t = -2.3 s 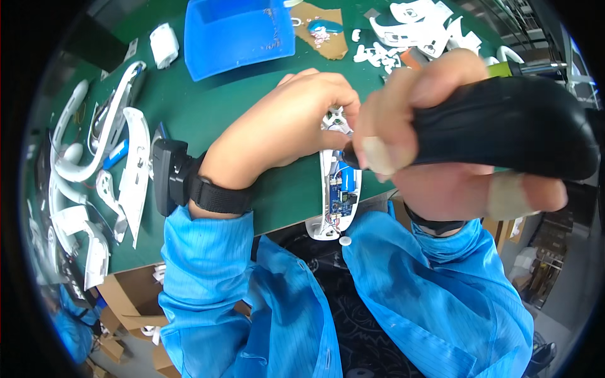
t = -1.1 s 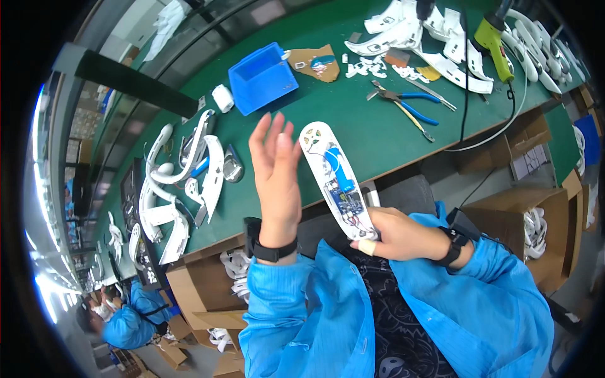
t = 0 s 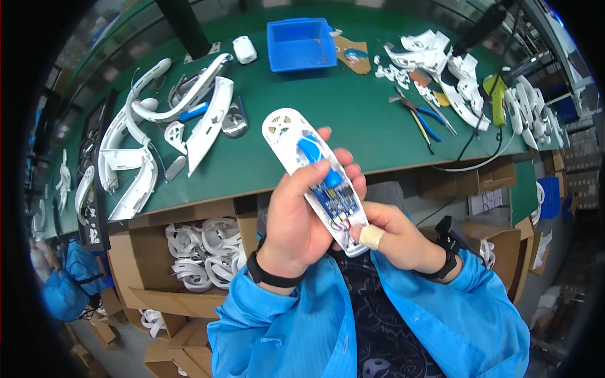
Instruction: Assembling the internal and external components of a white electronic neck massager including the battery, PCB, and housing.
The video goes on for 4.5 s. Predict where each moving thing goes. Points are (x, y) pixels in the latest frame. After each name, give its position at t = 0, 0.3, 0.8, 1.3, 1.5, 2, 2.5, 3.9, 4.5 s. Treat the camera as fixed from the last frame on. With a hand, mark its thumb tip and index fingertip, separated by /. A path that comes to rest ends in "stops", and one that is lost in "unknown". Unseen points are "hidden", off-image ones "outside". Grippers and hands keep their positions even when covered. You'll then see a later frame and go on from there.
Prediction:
white neck massager with blue battery and PCB: (319, 180) (299, 177) (295, 168) (322, 168) (326, 169) (331, 169) (331, 170) (354, 180) (354, 182)
left hand: (319, 161)/(328, 133) (311, 185)/(314, 144) (262, 167)/(314, 141) (313, 161)/(340, 150) (318, 162)/(343, 151) (332, 164)/(348, 153) (334, 165)/(354, 154) (356, 213)/(361, 162) (359, 223)/(353, 157)
right hand: (352, 231)/(337, 229) (378, 189)/(376, 171) (317, 185)/(319, 165) (345, 197)/(356, 184) (348, 196)/(359, 186) (354, 198)/(364, 184) (360, 201)/(360, 180) (386, 203)/(378, 188) (380, 207)/(375, 191)

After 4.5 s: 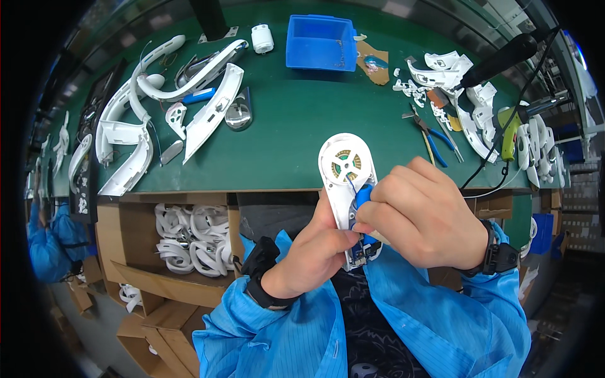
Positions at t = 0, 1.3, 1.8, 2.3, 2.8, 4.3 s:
white neck massager with blue battery and PCB: (353, 198) (354, 195) (351, 189) (351, 191) (327, 184) (317, 177)
left hand: (351, 241)/(356, 171) (354, 232)/(362, 171) (345, 197)/(360, 169) (351, 210)/(356, 170) (321, 187)/(337, 154) (340, 208)/(325, 143)
right hand: (375, 229)/(373, 213) (381, 235)/(370, 218) (367, 191)/(372, 137) (357, 191)/(356, 134) (380, 180)/(372, 142) (344, 257)/(331, 224)

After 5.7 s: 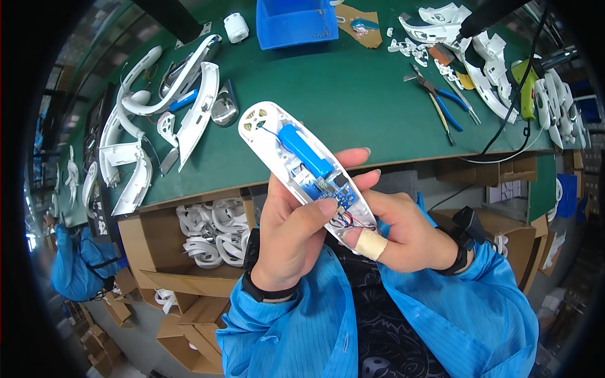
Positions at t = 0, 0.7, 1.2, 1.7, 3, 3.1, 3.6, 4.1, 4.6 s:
white neck massager with blue battery and PCB: (308, 168) (305, 170) (274, 195) (278, 204) (265, 217) (261, 219) (254, 221) (263, 221) (284, 243)
chrome rounded cover: (225, 106) (225, 106) (225, 106) (225, 106) (225, 106) (225, 106) (268, 125) (287, 105) (305, 103)
left hand: (334, 201)/(318, 140) (304, 194)/(319, 145) (232, 199)/(283, 170) (251, 215)/(289, 189) (254, 232)/(279, 193) (249, 235)/(275, 194) (244, 238)/(265, 195) (252, 234)/(275, 190) (273, 276)/(294, 213)
right hand: (346, 242)/(338, 216) (344, 250)/(340, 227) (430, 99)/(433, 92) (420, 59)/(422, 48) (294, 119)/(292, 100) (261, 125)/(252, 102) (271, 140)/(253, 115) (298, 127)/(284, 106) (322, 121)/(304, 99)

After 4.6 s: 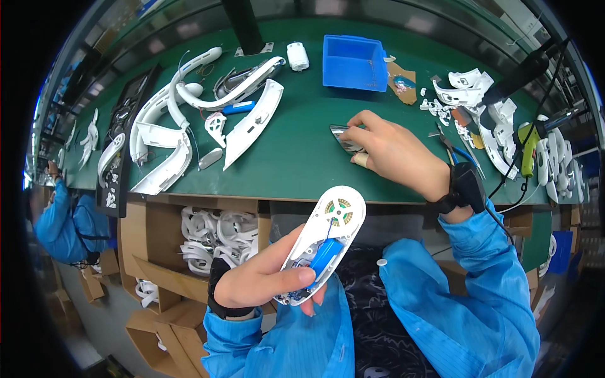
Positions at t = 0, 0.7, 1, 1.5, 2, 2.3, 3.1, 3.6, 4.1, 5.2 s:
white neck massager with blue battery and PCB: (321, 249) (326, 261) (332, 260) (333, 266) (333, 275) (332, 280) (333, 282) (329, 237) (306, 245) (311, 258)
chrome rounded cover: (347, 139) (384, 190) (395, 199) (374, 228) (361, 252) (364, 258) (354, 254) (395, 225) (366, 241) (360, 232)
left hand: (313, 273)/(329, 228) (315, 298)/(333, 243) (319, 297)/(337, 242) (325, 296)/(345, 248) (322, 257)/(348, 272) (326, 250)/(331, 289) (329, 257)/(353, 264) (332, 341)/(347, 306) (336, 241)/(297, 201) (362, 256)/(326, 223)
right hand: (360, 157)/(349, 135) (400, 209)/(361, 191) (413, 222)/(373, 209) (403, 259)/(392, 213) (391, 271)/(367, 240) (394, 275)/(367, 251) (381, 271)/(361, 257) (384, 267)/(386, 210) (354, 268)/(353, 209) (359, 248)/(363, 212)

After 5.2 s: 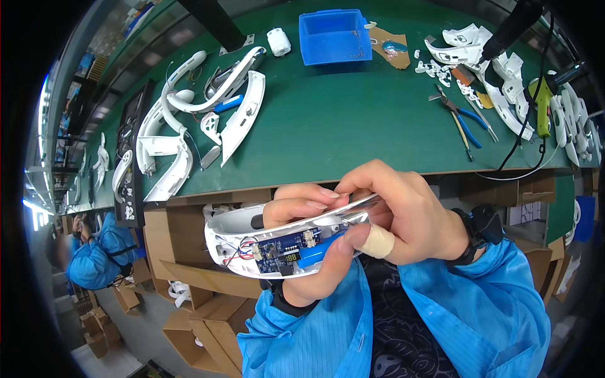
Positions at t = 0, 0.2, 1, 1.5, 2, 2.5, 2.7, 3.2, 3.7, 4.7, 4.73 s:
white neck massager with blue battery and PCB: (298, 246) (299, 243) (301, 243) (304, 250) (295, 251) (280, 273) (288, 271) (296, 278) (293, 270) (297, 277) (297, 277)
chrome rounded cover: (352, 214) (352, 213) (350, 209) (346, 210) (347, 222) (332, 249) (343, 242) (345, 248) (336, 247) (341, 242) (341, 242)
left hand: (352, 239)/(310, 208) (322, 253)/(314, 211) (307, 262)/(311, 210) (292, 278)/(301, 217) (278, 282)/(297, 219) (265, 310)/(291, 246) (263, 317)/(292, 249) (273, 328)/(297, 257) (252, 312)/(287, 250) (270, 330)/(297, 257) (270, 331)/(298, 257)
right hand: (348, 232)/(351, 192) (344, 233)/(352, 199) (339, 223)/(357, 205) (337, 216)/(347, 207) (330, 254)/(344, 209) (324, 267)/(336, 228) (327, 264)/(341, 227) (328, 266)/(352, 226) (327, 269)/(344, 230) (327, 264)/(352, 226) (328, 262)/(355, 227)

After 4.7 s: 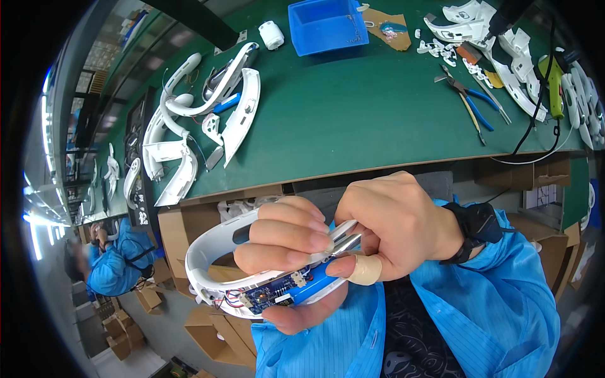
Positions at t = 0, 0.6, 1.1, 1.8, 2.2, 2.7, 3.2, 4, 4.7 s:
white neck massager with blue battery and PCB: (295, 282) (297, 281) (294, 287) (293, 258) (298, 254) (333, 225) (369, 204) (385, 173) (349, 174)
chrome rounded cover: (342, 242) (348, 246) (344, 258) (345, 222) (340, 210) (371, 175) (373, 135) (364, 131) (324, 125)
left hand: (267, 336)/(293, 262) (263, 337)/(304, 254) (256, 336)/(301, 265) (232, 308)/(268, 232) (246, 310)/(273, 223) outside/(268, 337) (334, 235)/(402, 207) (426, 223)/(403, 164) (357, 195)/(381, 158)
right hand: (329, 264)/(357, 226) (333, 276)/(354, 225) (333, 284)/(344, 244) (356, 178)/(338, 201) (339, 225)/(328, 197) (364, 176)/(358, 171) (385, 125)/(365, 127) (383, 98)/(353, 97) (392, 78)/(375, 64)

